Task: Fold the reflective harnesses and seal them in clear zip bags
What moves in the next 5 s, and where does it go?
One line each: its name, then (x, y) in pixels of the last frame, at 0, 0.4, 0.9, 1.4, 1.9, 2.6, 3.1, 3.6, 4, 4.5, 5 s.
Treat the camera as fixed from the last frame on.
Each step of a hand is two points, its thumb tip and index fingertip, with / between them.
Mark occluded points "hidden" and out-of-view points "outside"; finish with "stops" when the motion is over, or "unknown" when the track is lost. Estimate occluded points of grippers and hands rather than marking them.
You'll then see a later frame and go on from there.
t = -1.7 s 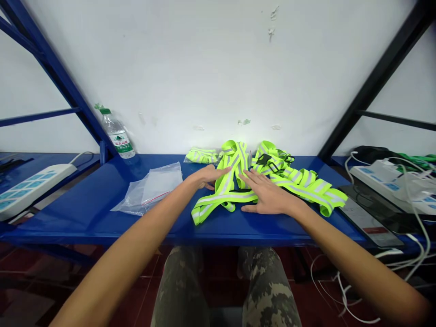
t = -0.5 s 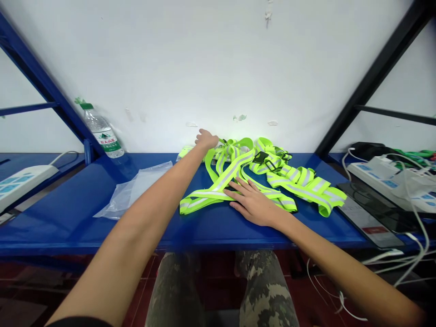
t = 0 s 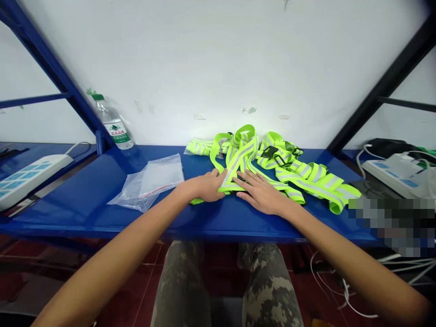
left hand: (225, 198)/(228, 172) (222, 194)/(222, 175) (215, 176)/(218, 160) (236, 183)/(234, 166) (234, 189)/(235, 170) (226, 191)/(236, 179) (233, 196)/(230, 179) (241, 184)/(244, 175) (240, 185)/(244, 177) (239, 185)/(245, 180) (240, 185)/(246, 181)
right hand: (239, 195)/(232, 179) (226, 202)/(222, 181) (228, 195)/(220, 185) (229, 196)/(226, 192) (248, 187)/(247, 180) (240, 196)/(240, 188) (241, 194)/(236, 189) (244, 187)/(233, 181) (258, 189)/(247, 178) (284, 185)/(276, 178) (282, 162)/(282, 153)

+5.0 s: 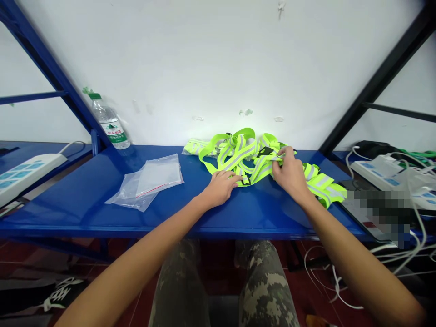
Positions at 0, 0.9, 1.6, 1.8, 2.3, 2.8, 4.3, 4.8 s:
left hand: (237, 184)/(243, 181) (233, 181)/(234, 174) (237, 196)/(228, 184) (234, 193)/(226, 181) (236, 188)/(227, 180) (234, 184)/(233, 173) (228, 172)/(223, 168) (231, 170)/(234, 172)
right hand: (277, 162)/(277, 153) (239, 179)/(232, 173) (239, 191)/(233, 182) (239, 193)/(234, 181) (240, 190)/(236, 173) (243, 182)/(240, 177) (250, 171)/(252, 168) (242, 174)/(239, 172)

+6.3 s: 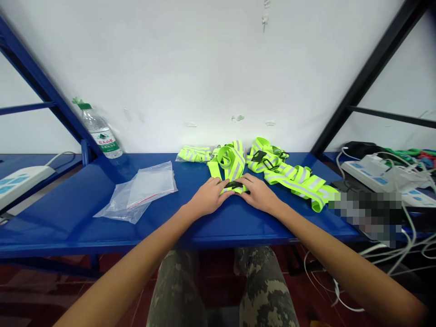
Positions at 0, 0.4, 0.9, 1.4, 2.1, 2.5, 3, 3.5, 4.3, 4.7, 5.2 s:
neon yellow reflective harness: (230, 173) (227, 172) (228, 174) (228, 177) (229, 181) (230, 179) (232, 177) (232, 183) (232, 179) stops
left hand: (233, 194)/(230, 181) (230, 184)/(226, 176) (228, 173)/(226, 179) (223, 175)/(219, 167) (227, 176)/(221, 179) (233, 181)/(228, 179) (226, 166)/(224, 173) (223, 169)/(222, 170) (228, 168)/(225, 171) (226, 164)/(223, 167) (225, 162)/(224, 164)
right hand: (237, 191)/(233, 183) (234, 184)/(234, 180) (238, 171)/(233, 174) (239, 174)/(233, 170) (237, 195)/(231, 184) (238, 189)/(234, 181) (237, 179)/(233, 173) (236, 177)/(234, 179) (237, 174)/(238, 181) (238, 166)/(237, 175) (236, 162)/(236, 167)

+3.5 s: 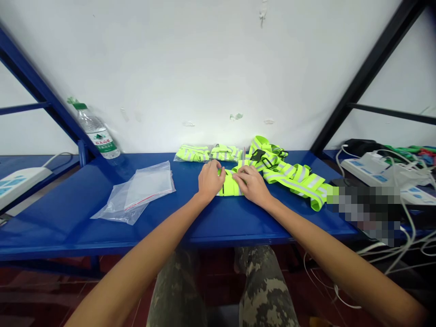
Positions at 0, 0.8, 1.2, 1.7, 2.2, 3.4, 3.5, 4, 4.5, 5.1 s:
neon yellow reflective harness: (230, 183) (231, 179) (230, 177) (230, 176) (227, 176) (234, 177) stops
left hand: (222, 168)/(220, 169) (226, 167)/(223, 170) (224, 163)/(222, 167) (223, 161)/(223, 164) (222, 162)/(222, 164) (234, 173)/(230, 168) (233, 171)/(229, 169) (231, 166)/(227, 161) (229, 162)/(226, 165) (233, 167)/(229, 165)
right hand: (234, 177)/(232, 179) (235, 173)/(237, 181) (236, 166)/(236, 175) (235, 161)/(234, 166) (226, 177)/(228, 165) (229, 185)/(229, 171) (229, 188)/(229, 169) (226, 186)/(226, 175) (227, 186)/(225, 165) (229, 182)/(227, 172)

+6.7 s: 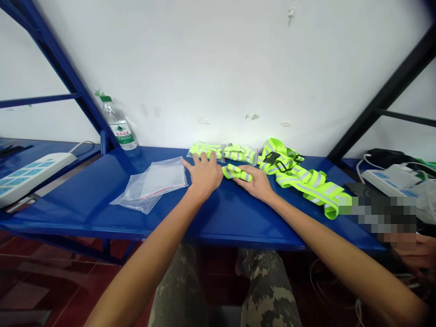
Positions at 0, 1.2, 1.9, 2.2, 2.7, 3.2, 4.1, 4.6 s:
neon yellow reflective harness: (236, 173) (241, 165) (248, 173) (249, 175) (248, 181) stops
clear zip bag: (165, 176) (201, 165) (209, 169) (203, 165) (204, 158) (211, 148) (213, 147) (216, 147)
left hand: (217, 165)/(214, 157) (225, 170)/(227, 160) (229, 163)/(227, 155) (231, 160)/(230, 153) (232, 158)/(234, 151) (241, 161)/(244, 154) (241, 162)/(247, 154) (247, 166)/(252, 158)
right hand: (235, 179)/(234, 170) (241, 173)/(242, 164) (249, 166)/(249, 164) (248, 167)/(248, 166) (242, 174)/(244, 175) (244, 171)/(244, 163) (242, 174)/(243, 166) (247, 167)/(246, 162)

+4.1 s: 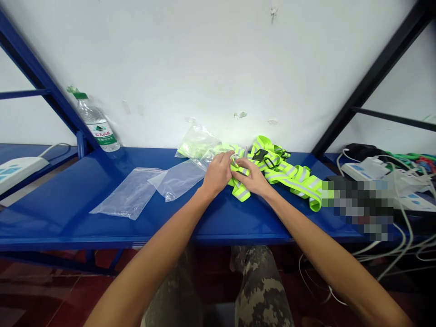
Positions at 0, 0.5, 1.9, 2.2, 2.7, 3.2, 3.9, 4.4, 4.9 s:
neon yellow reflective harness: (238, 180) (240, 178) (243, 171) (238, 170) (238, 168) (234, 165) (232, 166) (228, 164) (223, 164)
clear zip bag: (200, 146) (203, 147) (220, 156) (217, 157) (216, 158) (218, 158) (223, 161) stops
left hand: (230, 161)/(235, 153) (236, 165)/(240, 157) (251, 173)/(242, 157) (244, 168)/(233, 155) (234, 170)/(236, 158) (235, 169)/(239, 156) (243, 180)/(245, 160) (237, 177)/(241, 159) (233, 177)/(241, 161)
right hand: (232, 173)/(233, 164) (236, 166)/(235, 160) (243, 161)/(249, 163) (244, 167)/(242, 159) (240, 173)/(240, 158) (238, 170)/(241, 158) (239, 170)/(243, 159) (236, 170)/(239, 161) (236, 171)/(238, 166)

